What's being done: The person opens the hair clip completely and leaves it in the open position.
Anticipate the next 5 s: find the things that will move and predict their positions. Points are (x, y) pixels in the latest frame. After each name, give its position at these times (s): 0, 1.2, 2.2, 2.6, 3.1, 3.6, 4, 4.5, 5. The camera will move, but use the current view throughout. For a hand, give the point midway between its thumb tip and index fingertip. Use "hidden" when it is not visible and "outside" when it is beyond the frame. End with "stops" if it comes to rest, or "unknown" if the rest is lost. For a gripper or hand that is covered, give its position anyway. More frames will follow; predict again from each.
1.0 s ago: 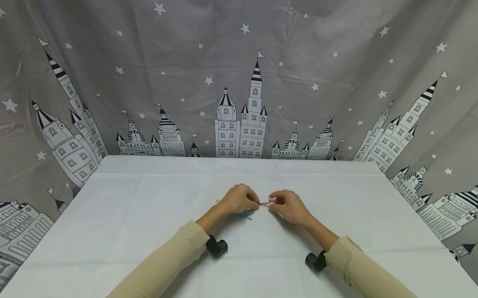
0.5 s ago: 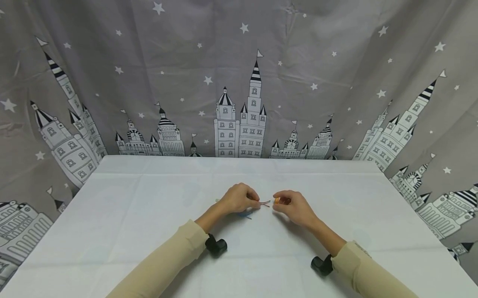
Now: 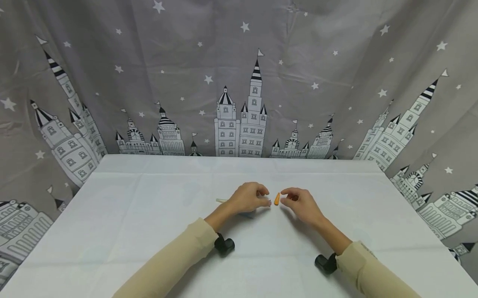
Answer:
orange hair clip: (277, 199) (278, 198) (279, 199) (278, 200) (278, 199) (279, 199) (278, 199) (277, 198) (265, 204)
left hand: (261, 198) (267, 199) (266, 200) (266, 200) (266, 200) (266, 198) (266, 198) (264, 196) (250, 203)
right hand: (272, 196) (272, 196) (275, 201) (274, 200) (274, 201) (274, 201) (274, 201) (272, 198) (259, 204)

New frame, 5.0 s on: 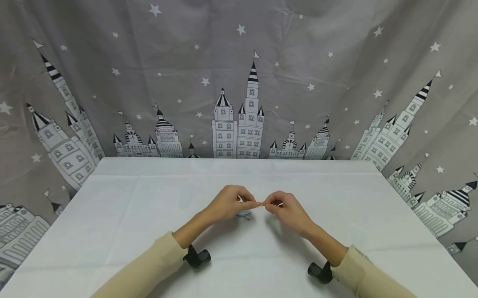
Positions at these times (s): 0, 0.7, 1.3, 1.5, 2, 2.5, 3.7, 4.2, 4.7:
orange hair clip: (263, 204) (261, 209) (255, 203) (252, 208) (255, 214) (256, 216) (259, 205) stops
left hand: (248, 204) (248, 210) (244, 205) (241, 209) (243, 216) (244, 218) (245, 207) stops
right hand: (256, 205) (255, 211) (248, 204) (244, 209) (246, 215) (247, 216) (252, 205) stops

